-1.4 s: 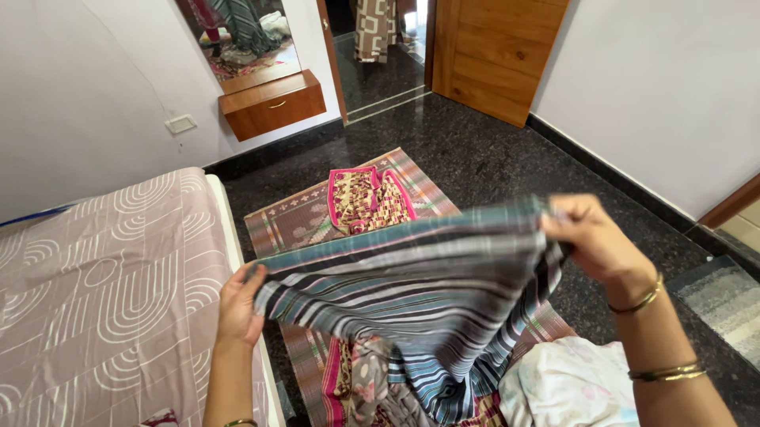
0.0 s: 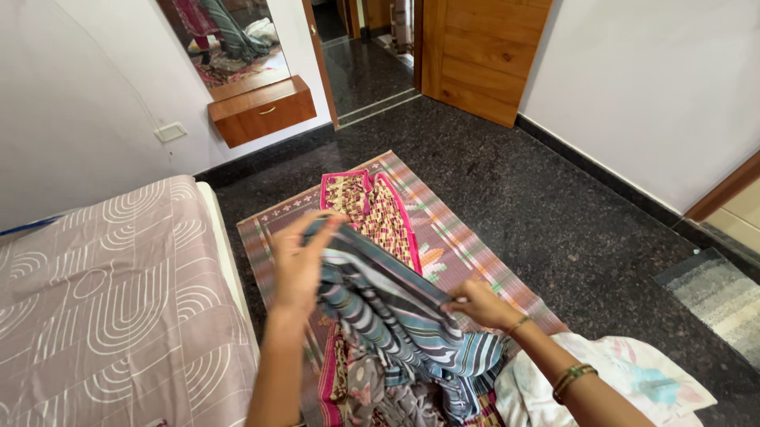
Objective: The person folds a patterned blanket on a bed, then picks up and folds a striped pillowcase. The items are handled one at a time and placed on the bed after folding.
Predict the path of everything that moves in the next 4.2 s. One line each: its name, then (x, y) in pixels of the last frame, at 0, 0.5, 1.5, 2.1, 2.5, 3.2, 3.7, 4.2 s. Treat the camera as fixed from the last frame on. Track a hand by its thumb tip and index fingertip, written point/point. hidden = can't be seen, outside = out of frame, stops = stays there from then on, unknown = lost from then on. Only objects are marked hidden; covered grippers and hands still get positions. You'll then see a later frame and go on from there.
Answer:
teal and black striped cloth: (392, 318) (430, 346) (418, 347) (406, 328) (426, 348) (419, 333) (424, 334) (446, 312)
left hand: (337, 223)/(342, 216) (406, 294)/(409, 272) (370, 280)/(369, 252) (301, 222)/(303, 216) (406, 294)/(408, 266) (349, 237)/(351, 220) (396, 268)/(398, 263) (353, 241)/(344, 230)
right hand: (443, 308)/(446, 307) (399, 272)/(398, 282) (424, 284)/(420, 291) (478, 333)/(478, 341) (418, 287)/(421, 296) (468, 288)/(465, 302) (478, 330)/(472, 320) (544, 253)/(540, 252)

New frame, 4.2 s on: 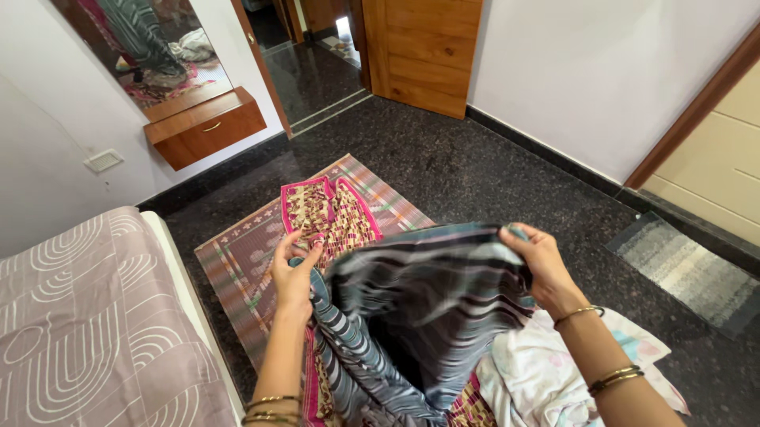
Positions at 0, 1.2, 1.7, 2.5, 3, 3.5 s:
teal and black striped cloth: (416, 308) (391, 375) (386, 358) (340, 412) (316, 313) (356, 344)
left hand: (315, 249)/(305, 239) (383, 357)/(385, 350) (392, 361)/(394, 354) (245, 359)/(247, 353) (123, 293)/(129, 292) (351, 263)/(357, 252)
right hand: (502, 239)/(498, 238) (392, 353)/(393, 346) (397, 365)/(394, 351) (367, 396)/(366, 386) (408, 301)/(405, 283) (366, 301)/(367, 282)

